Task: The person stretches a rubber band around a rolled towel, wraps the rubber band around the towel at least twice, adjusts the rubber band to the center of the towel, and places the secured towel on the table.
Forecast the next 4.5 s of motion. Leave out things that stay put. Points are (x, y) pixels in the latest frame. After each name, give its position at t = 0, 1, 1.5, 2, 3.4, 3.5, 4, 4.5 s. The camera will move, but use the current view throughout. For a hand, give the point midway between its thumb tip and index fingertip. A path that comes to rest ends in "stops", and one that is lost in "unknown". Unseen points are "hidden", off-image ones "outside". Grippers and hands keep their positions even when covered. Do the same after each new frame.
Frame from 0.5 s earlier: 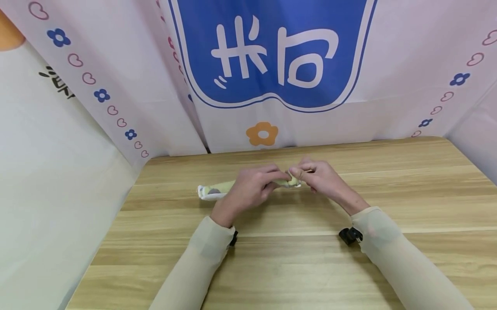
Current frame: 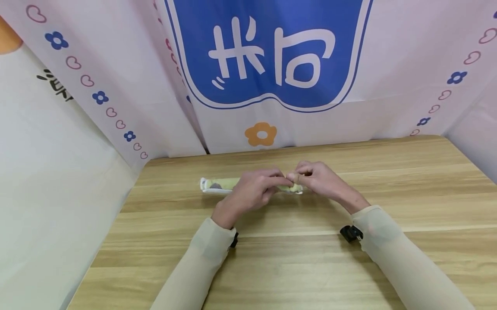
rolled yellow and gray towel: (231, 184) (229, 198) (280, 177) (266, 191) stops
thin yellow rubber band: (293, 183) (285, 180) (289, 177) (282, 164) (277, 160) stops
left hand: (280, 187) (281, 179) (281, 176) (272, 163) (268, 158) stops
right hand: (282, 181) (281, 180) (285, 178) (290, 167) (278, 167) (279, 166) (279, 164) (277, 161)

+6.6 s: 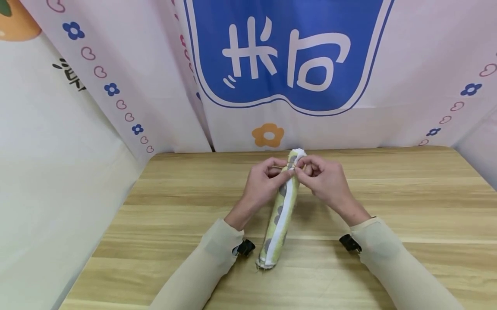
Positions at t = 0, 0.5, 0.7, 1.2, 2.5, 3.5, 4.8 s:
rolled yellow and gray towel: (282, 209) (279, 211) (279, 211) (280, 210) (280, 205) (273, 215) (280, 209)
thin yellow rubber band: (291, 169) (291, 172) (290, 172) (291, 172) (288, 174) (280, 176) (281, 176)
left hand: (285, 169) (281, 169) (280, 168) (283, 167) (281, 162) (274, 166) (274, 158)
right hand: (290, 171) (288, 178) (288, 181) (286, 178) (284, 175) (276, 181) (279, 180)

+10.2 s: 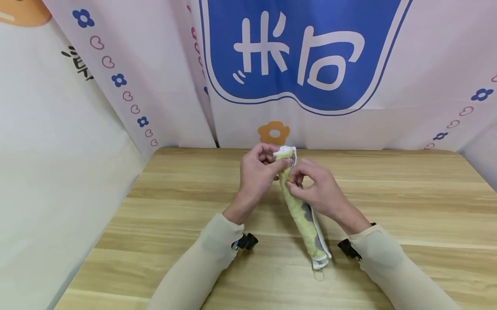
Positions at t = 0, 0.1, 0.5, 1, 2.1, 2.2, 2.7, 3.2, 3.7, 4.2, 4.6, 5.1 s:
rolled yellow and gray towel: (301, 210) (299, 210) (293, 204) (297, 204) (295, 220) (293, 223) (307, 221) (298, 214) (286, 210) (290, 213) (285, 212) (283, 210)
thin yellow rubber band: (288, 179) (288, 179) (292, 171) (291, 173) (285, 184) (286, 185) (289, 189) (289, 182) (288, 180) (289, 181) (282, 186) (281, 183)
left hand: (278, 156) (277, 156) (283, 155) (280, 159) (276, 175) (275, 177) (277, 179) (279, 169) (281, 169) (283, 171) (277, 170) (273, 169)
right hand: (283, 184) (282, 185) (288, 175) (286, 175) (281, 195) (280, 196) (284, 195) (284, 189) (283, 185) (284, 184) (280, 191) (277, 185)

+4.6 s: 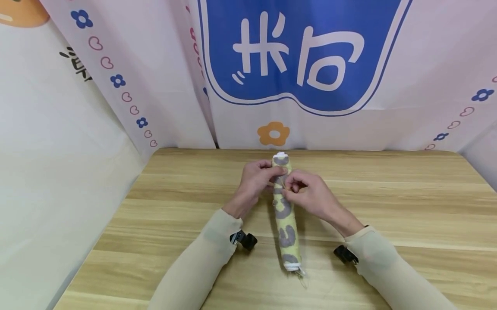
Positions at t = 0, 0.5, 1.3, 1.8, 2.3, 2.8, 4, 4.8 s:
rolled yellow and gray towel: (285, 214) (283, 211) (291, 212) (286, 215) (291, 205) (290, 202) (293, 208) (285, 212)
thin yellow rubber band: (282, 187) (281, 184) (284, 186) (281, 190) (290, 179) (287, 174) (288, 181) (282, 187)
right hand: (279, 192) (277, 186) (282, 190) (281, 200) (289, 185) (284, 175) (284, 186) (281, 195)

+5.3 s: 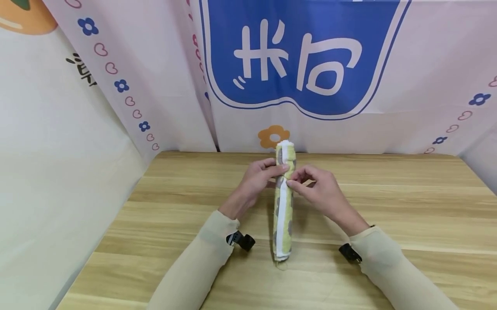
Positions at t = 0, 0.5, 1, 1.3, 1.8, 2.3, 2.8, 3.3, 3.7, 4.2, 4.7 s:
rolled yellow and gray towel: (283, 202) (288, 202) (289, 204) (292, 206) (288, 204) (291, 205) (289, 207) (287, 205) (289, 202) (292, 208) (284, 207)
left hand: (281, 165) (275, 165) (278, 165) (279, 167) (276, 163) (275, 165) (274, 166) (272, 165) (271, 162) (277, 166) (272, 165)
right hand: (284, 181) (280, 180) (284, 180) (287, 183) (281, 177) (279, 182) (279, 191) (277, 185) (278, 184) (283, 190) (280, 194)

